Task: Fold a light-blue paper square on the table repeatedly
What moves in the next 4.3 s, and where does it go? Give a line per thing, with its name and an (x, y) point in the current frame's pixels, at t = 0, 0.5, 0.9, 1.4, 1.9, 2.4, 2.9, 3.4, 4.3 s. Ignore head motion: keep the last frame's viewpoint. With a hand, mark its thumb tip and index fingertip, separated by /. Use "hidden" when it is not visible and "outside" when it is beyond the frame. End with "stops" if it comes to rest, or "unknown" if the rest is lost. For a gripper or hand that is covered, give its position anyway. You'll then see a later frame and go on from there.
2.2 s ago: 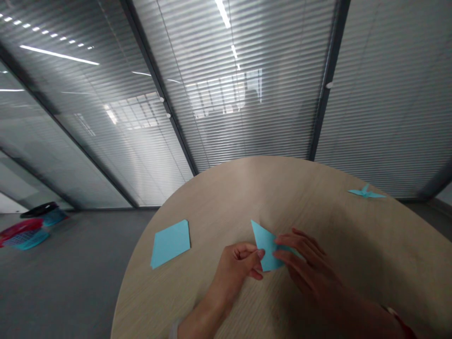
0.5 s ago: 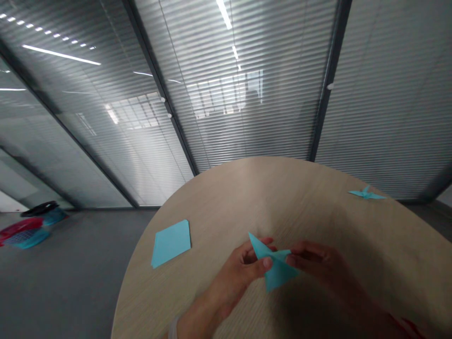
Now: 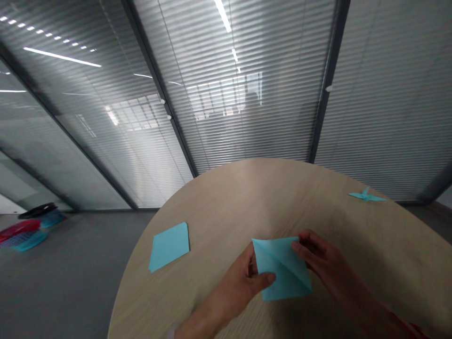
light-blue origami paper sheet: (281, 268) (278, 262) (283, 264) (280, 273) (277, 271) (280, 268) (283, 267) (276, 263) (271, 253)
left hand: (281, 277)/(277, 253) (270, 269)/(275, 253) (265, 266)/(274, 254) (273, 266)/(271, 257) (274, 274)/(277, 271) (271, 265)/(272, 266) (271, 264)/(271, 253) (264, 256)/(267, 259) (257, 244)/(257, 249)
right hand: (291, 242)/(296, 247) (283, 260)/(283, 253) (291, 253)/(285, 251) (288, 259)/(282, 260) (280, 275)/(271, 267) (289, 265)/(285, 270) (291, 263)/(288, 267) (290, 262)/(289, 267) (300, 242)/(297, 233)

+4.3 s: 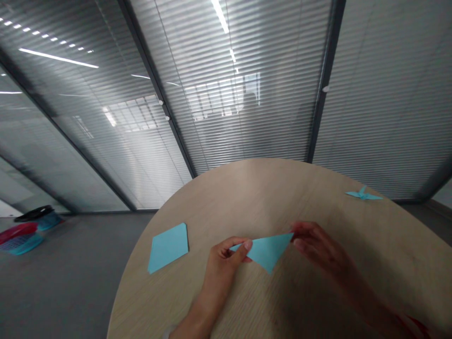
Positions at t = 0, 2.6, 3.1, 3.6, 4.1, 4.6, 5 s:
light-blue origami paper sheet: (267, 250) (260, 261) (254, 258) (257, 262) (259, 264) (274, 256) (276, 265)
left hand: (253, 242)/(253, 247) (257, 252)/(244, 224) (251, 244)/(251, 245) (256, 250)/(259, 251) (254, 249)/(255, 242) (254, 245)/(262, 252) (275, 269)/(270, 251)

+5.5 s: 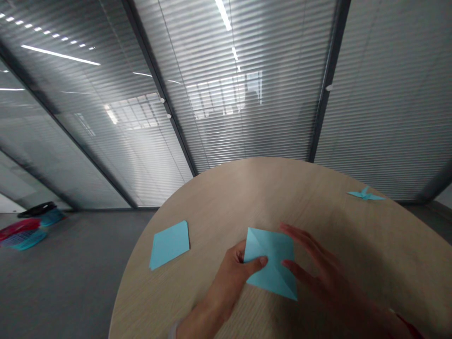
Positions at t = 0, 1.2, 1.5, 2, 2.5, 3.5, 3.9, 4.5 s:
light-blue origami paper sheet: (271, 262) (276, 258) (276, 260) (277, 261) (276, 262) (275, 262) (275, 263) (280, 273)
left hand: (270, 258)/(271, 251) (283, 267)/(267, 259) (279, 260)/(273, 264) (279, 259)/(275, 265) (274, 256)/(268, 248) (270, 252)/(268, 251) (268, 253)/(267, 253) (277, 271)/(273, 252)
right hand: (286, 262)/(279, 235) (284, 255)/(291, 251) (284, 257)/(285, 244) (284, 256)/(282, 253) (283, 256)/(281, 250) (283, 256)/(281, 252) (283, 255)/(280, 253) (278, 261)/(278, 268)

